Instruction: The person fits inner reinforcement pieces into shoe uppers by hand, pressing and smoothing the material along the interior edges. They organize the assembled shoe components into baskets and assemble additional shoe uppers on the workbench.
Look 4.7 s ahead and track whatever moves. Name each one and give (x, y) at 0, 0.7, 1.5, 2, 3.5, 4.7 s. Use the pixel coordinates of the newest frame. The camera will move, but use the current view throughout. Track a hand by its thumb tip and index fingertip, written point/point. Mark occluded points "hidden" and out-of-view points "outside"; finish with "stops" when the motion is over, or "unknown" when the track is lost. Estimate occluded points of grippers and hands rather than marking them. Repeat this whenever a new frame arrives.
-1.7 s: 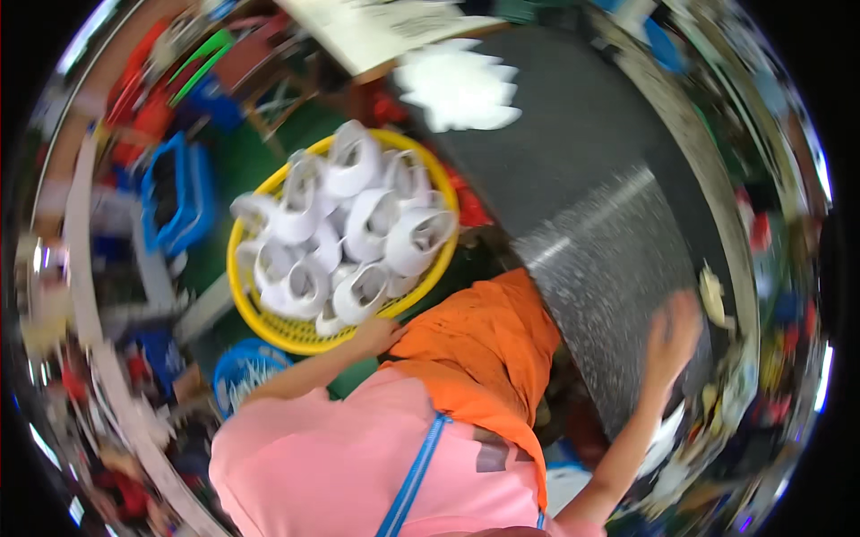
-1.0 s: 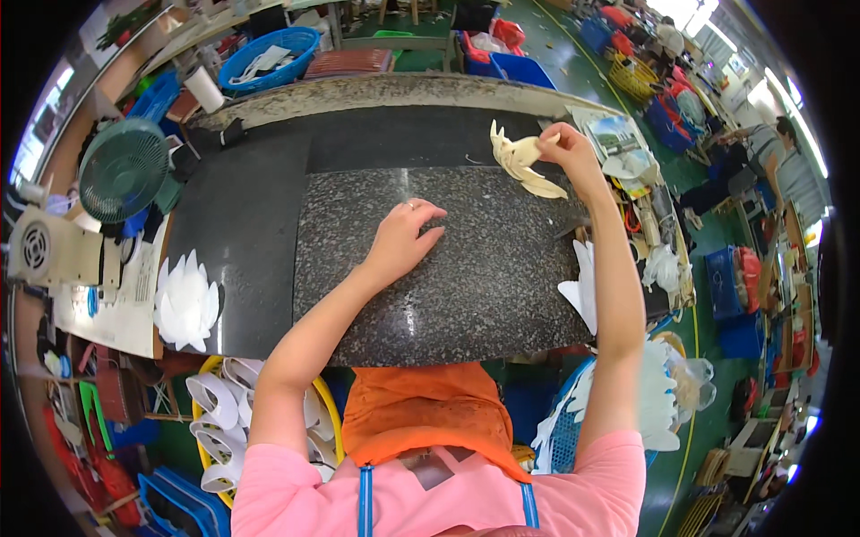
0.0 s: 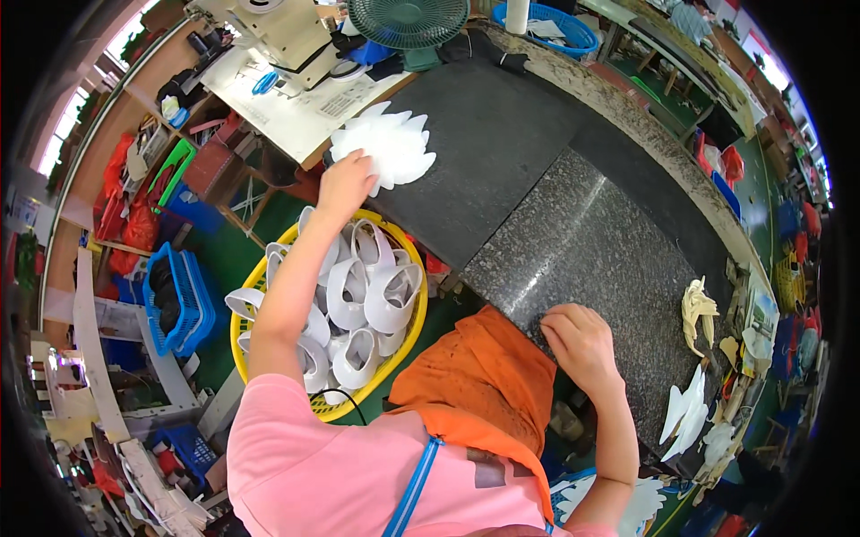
oval cluster of white reinforcement pieces: (384, 146) (377, 107) (405, 141) stops
arched cluster of white reinforcement pieces: (685, 412) (685, 412) (689, 402) (729, 438) (461, 201) (461, 201)
white shoe upper: hidden hidden hidden hidden (326, 289) (606, 286)
white crescent toe reinforcement: hidden hidden hidden hidden (392, 274) (605, 364)
left hand: (372, 176)/(370, 164) (342, 121)/(348, 117) (356, 128)/(358, 111) (493, 243)/(506, 219) (379, 268)/(385, 259) (595, 307)/(605, 283)
right hand: (549, 327)/(553, 323) (485, 311)/(491, 309) (673, 438)/(695, 423) (710, 458)/(719, 443) (403, 248)/(406, 211) (613, 378)/(617, 368)

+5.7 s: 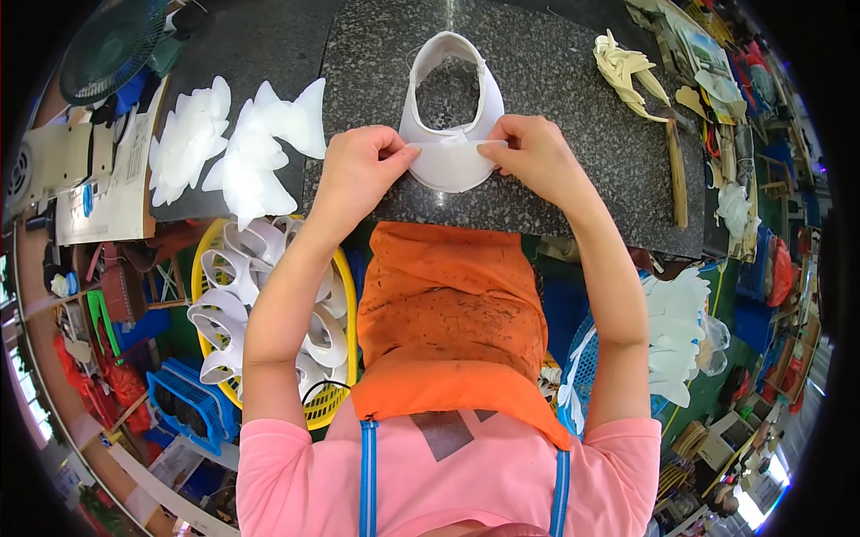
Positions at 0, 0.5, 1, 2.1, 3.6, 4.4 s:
white shoe upper: (451, 111) (455, 110) (427, 21) (364, 11) stops
white shoe upper: hidden hidden (216, 316) (364, 157) (281, 243) (413, 161)
white shoe upper: hidden hidden hidden (501, 231) (433, 153) (547, 143)
left hand: (414, 152)/(404, 159) (363, 210)/(358, 207) (234, 331)/(224, 336) (411, 237)/(409, 213) (379, 240)/(405, 231) (419, 208)/(414, 174)
right hand: (487, 150)/(495, 151) (455, 163)/(451, 112) (393, 69)/(380, 40) (514, 214)/(513, 204) (451, 151)/(431, 85) (527, 120)/(522, 99)

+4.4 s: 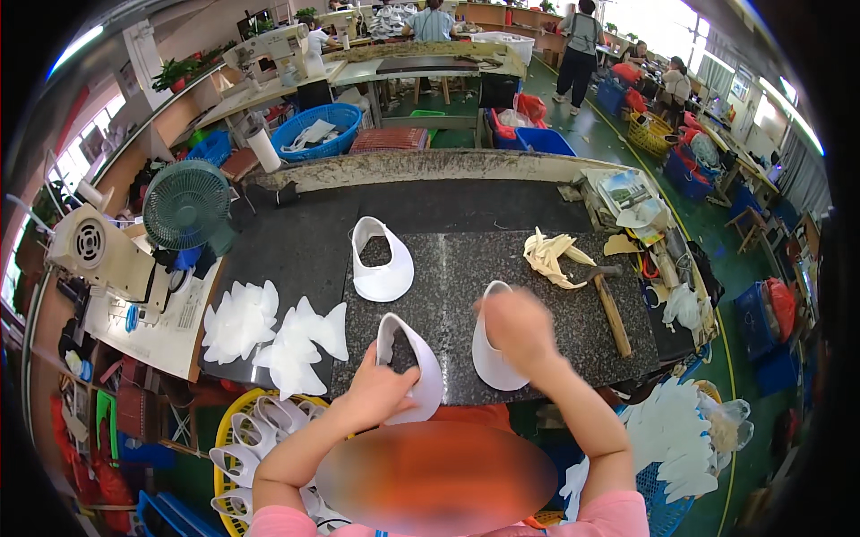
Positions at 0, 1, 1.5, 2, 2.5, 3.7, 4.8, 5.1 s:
arched cluster of white reinforcement pieces: (300, 344) (300, 344) (320, 335) (320, 346) (312, 348) stops
white shoe upper: (408, 365) (402, 325) stops
white crescent toe reinforcement: hidden hidden hidden hidden (341, 358) (395, 424) (405, 363) (405, 362)
left hand: (414, 400)/(409, 375) (310, 405)/(300, 377) (312, 395)/(301, 390) (297, 380)/(275, 357) (304, 380)/(284, 342) (397, 418)/(398, 419) (381, 363)/(375, 366) (381, 363)/(373, 365)
right hand: (482, 326)/(478, 310) (338, 365)/(332, 346) (276, 372)/(268, 349) (295, 369)/(291, 370) (343, 360)/(323, 346) (437, 435)/(431, 411) (431, 349)/(441, 341) (429, 347)/(441, 344)

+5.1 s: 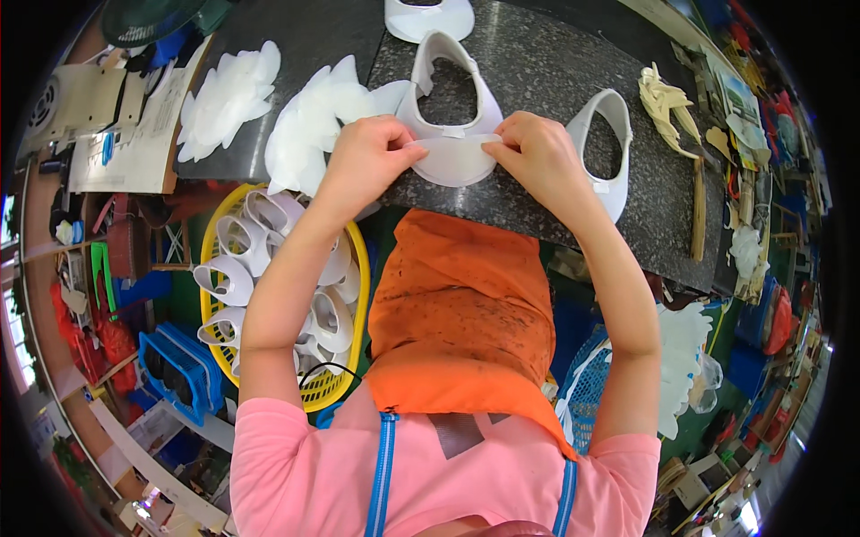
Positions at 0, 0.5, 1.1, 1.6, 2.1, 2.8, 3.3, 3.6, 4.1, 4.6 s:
arched cluster of white reinforcement pieces: (317, 118) (317, 118) (317, 118) (478, 128) (362, 138) stops
white shoe upper: (429, 13) (429, 13) (429, 13) (429, 13) (429, 13) (429, 13) (429, 13) (429, 13) (439, 10) outside
white shoe upper: (449, 107) (467, 115) (467, 115) (467, 115) (467, 115) (467, 115) (467, 115) (467, 115) (528, 84) (558, 74)
white shoe upper: (601, 152) (601, 152) (601, 152) (601, 152) (601, 152) (615, 170) (613, 169) (626, 173) stops
white crescent toe reinforcement: hidden hidden (205, 113) (537, 240) (598, 256) (596, 209) (601, 216) hidden hidden hidden
left hand: (421, 154)/(408, 155) (325, 190)/(316, 156) (174, 115)/(175, 113) (524, 221)/(524, 207) (428, 205)/(419, 161) (580, 195)/(578, 182) (562, 194)/(576, 176) (418, 110)/(405, 69) (423, 64)/(417, 14) (441, 38)/outside
right hand: (493, 147)/(507, 147) (444, 305)/(482, 277) (349, 220)/(343, 182) (548, 269)/(563, 246) (615, 289)/(616, 281) (625, 210)/(630, 217) (625, 215)/(647, 216) (539, 192)/(551, 151) (499, 145)/(513, 90) (510, 249)/(528, 238)

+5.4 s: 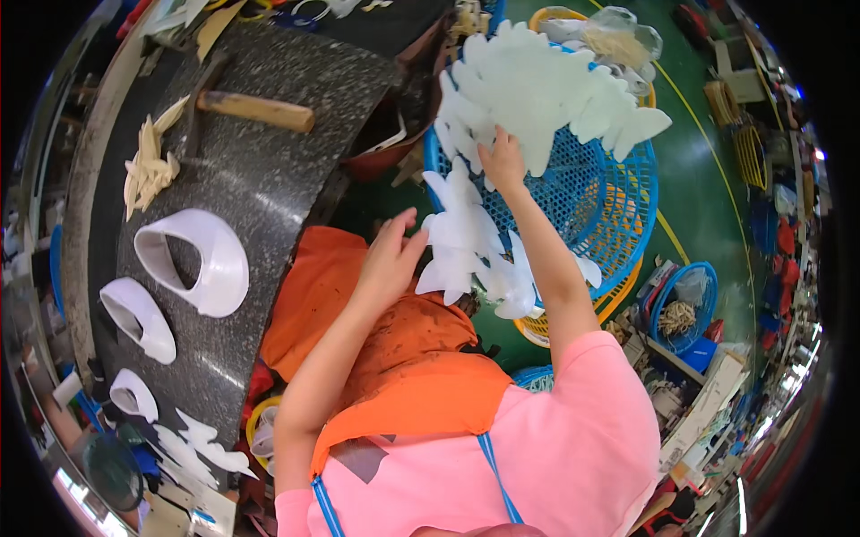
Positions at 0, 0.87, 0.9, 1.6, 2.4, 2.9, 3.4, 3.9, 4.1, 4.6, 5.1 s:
white shoe upper: (193, 260) (193, 260) (193, 260) (193, 260) (193, 260) (193, 260) (196, 253) (232, 329) (244, 321) stops
white oblong heel reinforcement strip: hidden hidden hidden hidden (525, 231) (367, 280) (296, 167) (154, 247) (180, 284) (221, 299) (222, 303)
bunch of small white reinforcement strips: (473, 248) (614, 218) (607, 221) (492, 176) stops
left hand: (415, 231)/(406, 214) (436, 196)/(415, 171) (435, 195)/(416, 171) (474, 271)/(478, 254) (458, 258)/(454, 232) (340, 297)/(326, 298) (228, 261)/(184, 240) (189, 322)/(157, 305) (221, 331)/(205, 311) (211, 324)/(206, 319) (215, 326)/(213, 330)
right hand: (480, 150)/(496, 129) (622, 221)/(615, 220) (624, 223)/(617, 225) (610, 266)/(614, 260) (525, 211)/(531, 198) (388, 272)/(377, 263) (340, 156)/(337, 171) (189, 228)/(182, 231) (193, 255)/(195, 263) (216, 266)/(234, 262) (217, 268)/(231, 257)

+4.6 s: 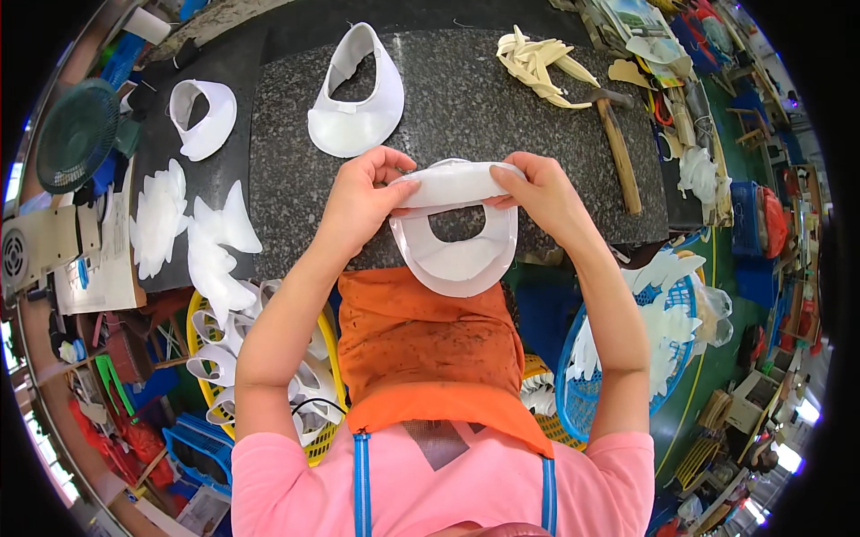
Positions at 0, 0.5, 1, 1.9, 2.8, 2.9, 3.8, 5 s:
white shoe upper: (454, 231) (459, 230) (459, 229) (461, 236) (461, 236) (457, 240) (506, 214) (425, 147)
white oblong heel reinforcement strip: (454, 185) (454, 189) (454, 186) (460, 187) (464, 193) (462, 194) (495, 160) hidden
left hand: (418, 184)/(414, 174) (418, 189)/(412, 188) (421, 187)/(414, 183) (439, 192)/(450, 183) (440, 205)/(442, 196) (439, 206)/(442, 199) (447, 205)/(474, 193) (353, 160)/(400, 124)
right hand: (495, 171)/(492, 183) (495, 174)/(504, 182) (493, 172)/(510, 167) (480, 196)/(475, 188) (478, 207)/(484, 202) (478, 207)/(481, 201) (526, 143)/(528, 147) (468, 127)/(469, 132)

